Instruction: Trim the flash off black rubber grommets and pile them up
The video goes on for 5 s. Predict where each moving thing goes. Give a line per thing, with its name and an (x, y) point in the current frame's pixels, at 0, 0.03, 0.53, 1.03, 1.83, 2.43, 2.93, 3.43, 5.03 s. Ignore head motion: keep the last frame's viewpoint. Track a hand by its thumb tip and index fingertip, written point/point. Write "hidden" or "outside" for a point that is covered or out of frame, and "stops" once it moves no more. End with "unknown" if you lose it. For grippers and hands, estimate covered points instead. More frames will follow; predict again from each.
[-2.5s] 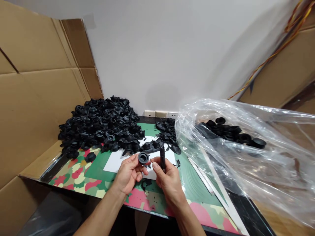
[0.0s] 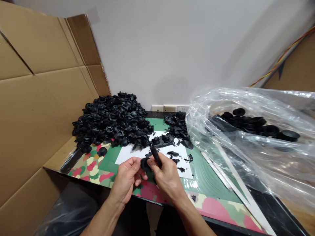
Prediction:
black pen-shaped trimming knife: (156, 156) (156, 156) (156, 157) (158, 156) (142, 159) (155, 144) (179, 154) (206, 166) (185, 154)
black rubber grommet: (145, 164) (145, 164) (145, 162) (145, 165) (138, 148) (141, 145) (163, 154) (201, 169) (166, 154)
left hand: (143, 159)/(144, 165) (144, 160)/(144, 164) (145, 159)/(145, 167) (147, 162)/(147, 169) (140, 151)/(144, 149) (144, 146)/(149, 136) (169, 156)/(161, 149) (160, 156)/(159, 150) (165, 164)/(170, 158)
right hand: (150, 159)/(150, 164) (149, 159)/(149, 164) (150, 160)/(151, 165) (148, 159)/(151, 166) (145, 152)/(142, 157) (146, 147)/(149, 145) (162, 156)/(160, 150) (209, 167)/(205, 160) (166, 154)/(164, 152)

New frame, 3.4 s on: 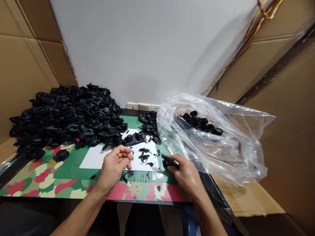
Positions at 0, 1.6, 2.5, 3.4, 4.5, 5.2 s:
black pen-shaped trimming knife: (170, 161) (154, 152) hidden (139, 145) (147, 138) (118, 159)
black rubber grommet: (166, 164) (136, 154) hidden hidden hidden hidden
black rubber grommet: hidden hidden (137, 136) (126, 154) (114, 149) (117, 151)
left hand: (131, 156)/(130, 150) (135, 165)/(140, 157) (136, 139)/(136, 137) (127, 156)/(128, 152) (118, 149)/(113, 154) (112, 156)/(119, 158)
right hand: (172, 162)/(169, 156) (136, 154)/(135, 152) unknown

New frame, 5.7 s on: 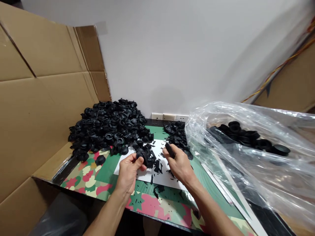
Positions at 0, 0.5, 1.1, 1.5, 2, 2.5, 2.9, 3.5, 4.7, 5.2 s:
black pen-shaped trimming knife: (170, 151) (160, 161) (153, 150) (152, 145) (150, 143) (170, 138) (168, 147) (153, 166) (160, 159) (152, 156)
black rubber grommet: (142, 156) (148, 159) (145, 155) (144, 152) (142, 151) (139, 152) (142, 152) (149, 154) (147, 158) (145, 159)
left hand: (146, 157)/(142, 160) (157, 161)/(151, 166) (146, 157)/(144, 165) (144, 154)/(141, 162) (142, 153)/(140, 162) (141, 151)/(140, 160) (146, 154)/(143, 159) (147, 161)/(152, 164) (150, 157)/(146, 153) (149, 155)/(144, 157)
right hand: (164, 149)/(165, 155) (156, 159)/(150, 157) (150, 154)/(151, 155) (149, 150)/(149, 151) (146, 147)/(145, 149) (163, 138)/(161, 141) (159, 146)/(157, 148) (158, 157)/(154, 160) (154, 158)/(153, 162) (154, 157)/(150, 159)

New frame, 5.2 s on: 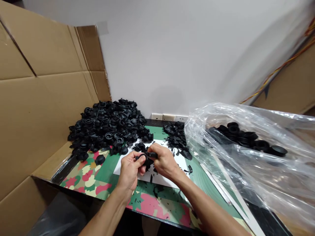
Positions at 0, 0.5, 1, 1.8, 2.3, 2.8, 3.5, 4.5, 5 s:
black pen-shaped trimming knife: (152, 155) (164, 146) (162, 165) (171, 160) (172, 164) (156, 174) (179, 169) (177, 164) (175, 162)
black rubber grommet: (144, 158) (140, 162) (144, 162) (146, 166) (145, 164) (140, 157) (145, 160) (140, 159) (144, 162)
left hand: (149, 154)/(143, 156) (142, 159)/(141, 157) (143, 159)/(144, 156) (151, 170)/(147, 160) (148, 164)/(146, 157) (144, 158)/(139, 152) (145, 161)/(144, 154) (138, 157)/(138, 152) (142, 160)/(144, 154)
right hand: (153, 157)/(149, 158) (160, 145)/(160, 146) (153, 163)/(151, 166) (165, 157)/(168, 164) (161, 160)/(160, 165) (153, 172)/(154, 175) (165, 162)/(164, 165) unknown

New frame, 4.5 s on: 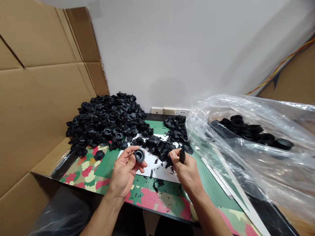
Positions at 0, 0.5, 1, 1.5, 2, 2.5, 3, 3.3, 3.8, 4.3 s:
black pen-shaped trimming knife: (177, 159) (176, 157) (158, 166) (156, 165) (166, 161) (169, 161) (158, 174) (153, 175) (173, 166) (159, 176)
black rubber grommet: (139, 155) (143, 158) (145, 160) (148, 160) (149, 159) (149, 158) (149, 160) stops
left hand: (137, 153)/(137, 147) (141, 156)/(143, 149) (147, 159)/(145, 152) (150, 159)/(146, 156) (147, 155)/(145, 152) (153, 163)/(146, 155) (153, 165)/(147, 158) (154, 166)/(148, 159) (151, 164)/(145, 159) (153, 166)/(146, 160)

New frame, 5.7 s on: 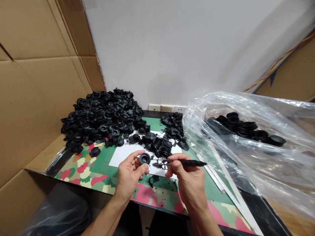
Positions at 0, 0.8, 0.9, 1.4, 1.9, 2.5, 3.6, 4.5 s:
black pen-shaped trimming knife: (187, 163) (176, 167) (179, 171) (188, 170) (186, 173) (187, 160) (159, 157) (170, 157)
left hand: (149, 165)/(144, 152) (154, 169)/(151, 155) (154, 169)/(150, 155) (151, 163)/(146, 154) (152, 163)/(148, 155) (153, 166)/(148, 157) (151, 168)/(148, 157) (149, 166)/(142, 154)
right hand: (173, 158)/(169, 161) (155, 164)/(155, 163) (157, 166)/(156, 163) (165, 165)/(164, 164) (162, 166)/(160, 167) (170, 159)/(167, 164) (155, 163)/(157, 170) (161, 161)/(160, 165)

